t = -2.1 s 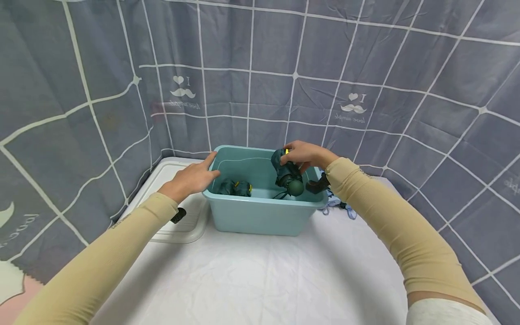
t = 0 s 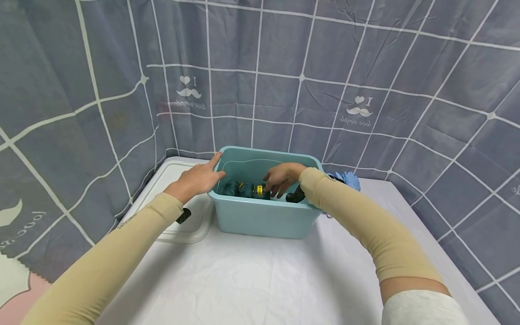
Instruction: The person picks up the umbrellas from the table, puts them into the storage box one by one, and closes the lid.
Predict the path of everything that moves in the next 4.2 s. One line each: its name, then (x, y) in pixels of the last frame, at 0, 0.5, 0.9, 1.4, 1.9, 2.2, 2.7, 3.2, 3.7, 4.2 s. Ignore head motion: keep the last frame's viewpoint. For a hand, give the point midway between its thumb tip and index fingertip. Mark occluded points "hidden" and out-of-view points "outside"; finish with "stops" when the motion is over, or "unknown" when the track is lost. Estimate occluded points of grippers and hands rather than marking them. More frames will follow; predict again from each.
loosely folded blue and black umbrella: (349, 182) (349, 182) (349, 182) (349, 182) (349, 182) (349, 182) (349, 182) (349, 182) (358, 193) (359, 193)
right hand: (261, 185) (276, 170) (298, 158) (331, 150) (348, 162) (352, 169) (355, 178) (354, 186) stops

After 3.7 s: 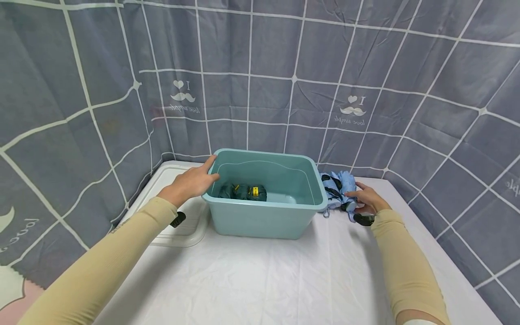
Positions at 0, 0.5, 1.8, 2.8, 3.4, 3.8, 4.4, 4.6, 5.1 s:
loosely folded blue and black umbrella: (347, 191) (348, 192) (348, 164) (319, 159) (295, 170) (285, 177) (275, 188) (273, 190) (270, 192)
right hand: (348, 189) (349, 188) (356, 162) (324, 153) (299, 163) (288, 169) (277, 183) (275, 188) (273, 192)

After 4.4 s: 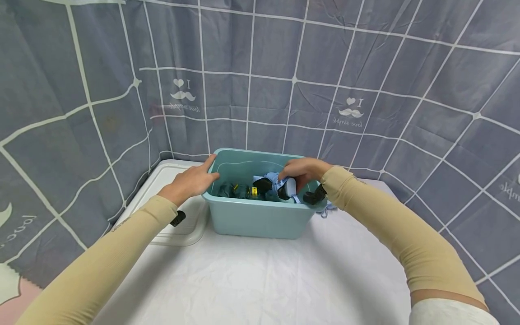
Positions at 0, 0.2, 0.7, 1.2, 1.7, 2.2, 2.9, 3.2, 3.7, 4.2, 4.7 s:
right hand: (276, 183) (274, 188) (272, 192) (275, 191) (282, 173) (299, 160) (326, 153) (331, 158) (332, 168) (331, 176) (329, 184)

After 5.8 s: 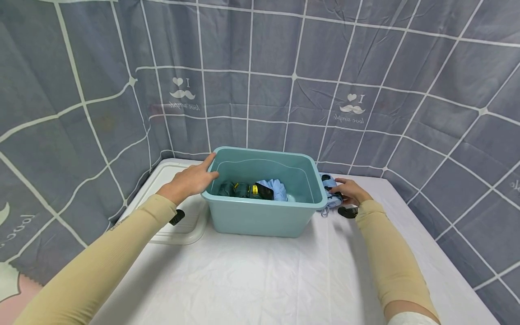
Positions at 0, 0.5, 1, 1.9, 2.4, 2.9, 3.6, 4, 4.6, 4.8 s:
rolled blue and black umbrella: (331, 191) (333, 187) (339, 179) (336, 164) (324, 163) (312, 171) (299, 178) (298, 183) (296, 189) (295, 192)
right hand: (331, 185) (335, 181) (339, 172) (335, 155) (320, 153) (304, 162) (288, 175) (290, 181) (286, 185) (285, 183)

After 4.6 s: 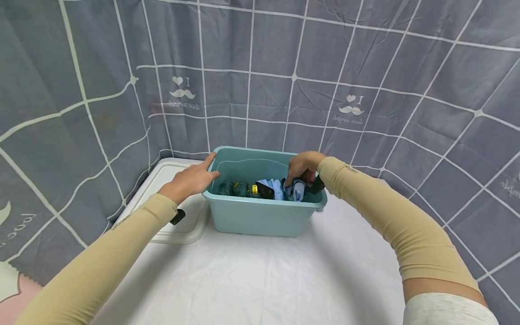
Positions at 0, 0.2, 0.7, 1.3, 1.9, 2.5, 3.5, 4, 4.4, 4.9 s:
right hand: (287, 185) (285, 183) (286, 164) (311, 150) (328, 158) (325, 172) (315, 183) stops

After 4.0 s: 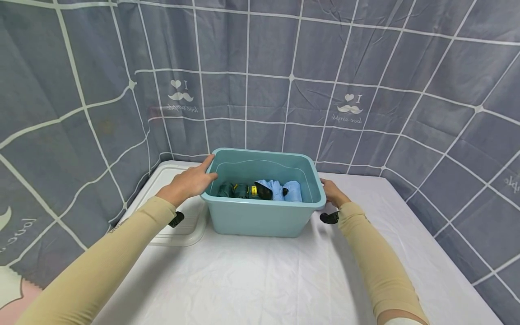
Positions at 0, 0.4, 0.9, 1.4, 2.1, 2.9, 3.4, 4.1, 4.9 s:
light blue rolled umbrella with yellow tag: hidden hidden hidden (324, 187) (331, 173) (326, 161) (310, 164) (295, 176) (284, 188)
right hand: (314, 183) (314, 183) (316, 184) (323, 183) (331, 169) (324, 155) (307, 159) (287, 173) (283, 180)

